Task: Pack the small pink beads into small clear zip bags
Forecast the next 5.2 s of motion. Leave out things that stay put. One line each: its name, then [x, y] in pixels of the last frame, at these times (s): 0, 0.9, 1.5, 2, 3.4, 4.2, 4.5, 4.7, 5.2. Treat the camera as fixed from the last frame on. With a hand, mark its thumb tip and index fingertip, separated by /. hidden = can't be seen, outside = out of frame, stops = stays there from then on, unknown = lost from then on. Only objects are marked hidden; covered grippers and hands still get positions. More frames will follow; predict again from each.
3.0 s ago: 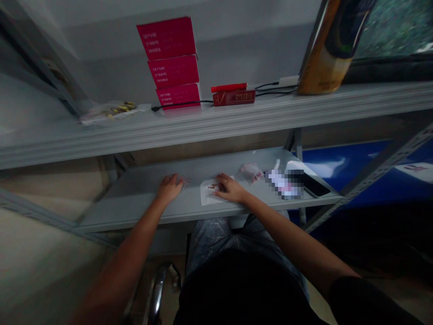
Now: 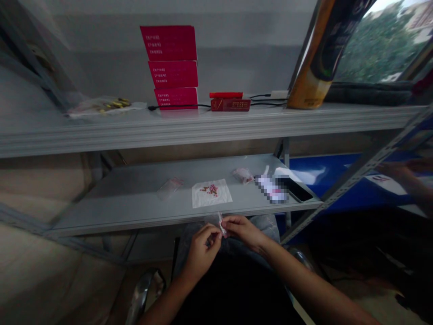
small clear zip bag: [222, 226] [219, 235] [219, 237] [220, 237] [221, 238] [222, 233] [223, 231] [221, 236] [218, 229]
left hand: [220, 234]/[224, 238] [221, 229]/[220, 241] [220, 229]/[220, 241] [221, 233]/[223, 243] [223, 235]/[225, 242] [229, 248]/[224, 219] [225, 240]/[223, 221] [222, 231]/[225, 223] [218, 227]/[221, 223]
right hand: [221, 226]/[220, 227] [219, 235]/[218, 239] [220, 236]/[218, 239] [220, 236]/[222, 237] [224, 236]/[224, 239] [227, 232]/[228, 236] [228, 227]/[229, 233] [228, 232]/[225, 225] [227, 232]/[223, 224]

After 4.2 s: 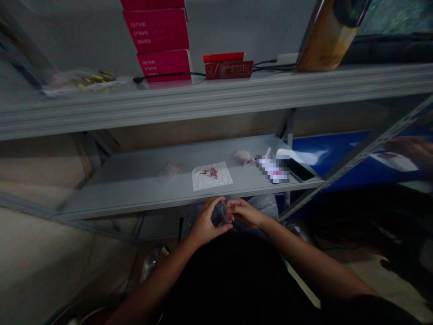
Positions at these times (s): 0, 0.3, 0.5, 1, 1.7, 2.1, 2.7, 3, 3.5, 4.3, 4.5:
small clear zip bag: [223, 212] [223, 211] [222, 215] [219, 209] [201, 173] [202, 173] [203, 171] [201, 169] [172, 167] hidden hidden
left hand: [230, 226]/[225, 200] [225, 218]/[224, 202] [222, 211]/[225, 204] [219, 207]/[221, 203] [201, 179]/[201, 175] [201, 177]/[200, 173] [200, 173]/[202, 169] [201, 172]/[201, 167] [171, 154]/[171, 158] [182, 177]/[170, 166] [180, 175]/[171, 164]
right hand: [228, 211]/[229, 215] [228, 207]/[229, 212] [228, 211]/[225, 205] [228, 212]/[223, 204] [206, 187]/[205, 167] [206, 187]/[206, 167] [205, 186]/[205, 166] [205, 186]/[206, 166] [202, 172]/[202, 159] [194, 159]/[193, 161] [195, 159]/[194, 160]

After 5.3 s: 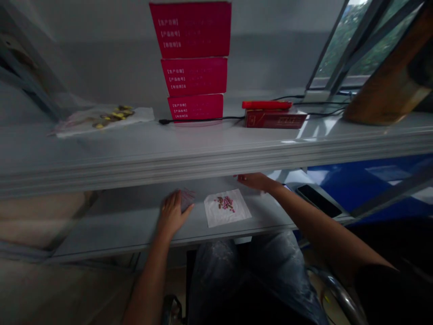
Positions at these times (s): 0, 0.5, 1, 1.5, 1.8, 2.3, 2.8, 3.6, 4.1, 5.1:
small clear zip bag: hidden hidden [262, 190] [267, 213] [254, 253] [247, 259] [246, 258] [249, 263] [249, 263] [247, 252]
left hand: [191, 205]/[182, 192] [192, 205]/[180, 191] [213, 226]/[214, 223] [237, 242]/[240, 248] [250, 253]/[248, 258] [248, 250]/[246, 259] [245, 256]/[247, 260] [248, 257]/[246, 267] [249, 258]/[248, 267] [249, 255]/[244, 242]
right hand: [239, 181]/[234, 179] [256, 183]/[250, 181] [259, 181]/[257, 183] [268, 214]/[264, 210] [257, 257]/[252, 248] [249, 263]/[246, 258] [249, 259]/[246, 254] [249, 261]/[250, 267] [251, 261]/[252, 266] [257, 256]/[254, 252]

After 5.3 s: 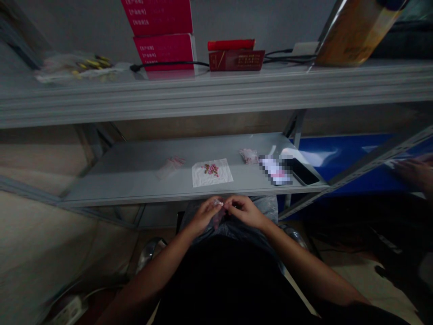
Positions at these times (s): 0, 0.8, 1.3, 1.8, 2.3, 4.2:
small clear zip bag: [219, 212] [220, 209] [219, 209] [196, 191] [198, 169] [166, 163]
left hand: [221, 205]/[223, 202] [219, 202]/[227, 207] [219, 203]/[224, 205] [198, 186]/[201, 182] [199, 175]/[197, 171] [167, 159]/[163, 156]
right hand: [225, 206]/[225, 211] [226, 203]/[226, 211] [227, 205]/[225, 209] [222, 188]/[220, 185] [202, 181]/[204, 163] [202, 181]/[203, 162]

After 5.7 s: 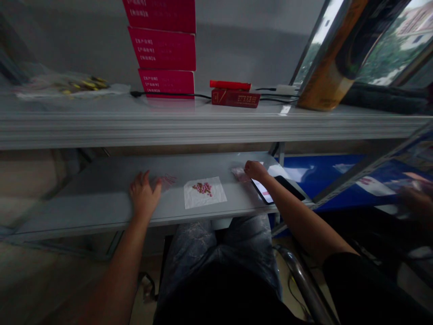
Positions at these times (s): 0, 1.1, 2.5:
left hand: [160, 180]/[150, 171] [216, 228]/[215, 237] [214, 234]/[211, 246]
right hand: [247, 170]/[246, 169] [214, 237]/[212, 239] [217, 235]/[222, 240]

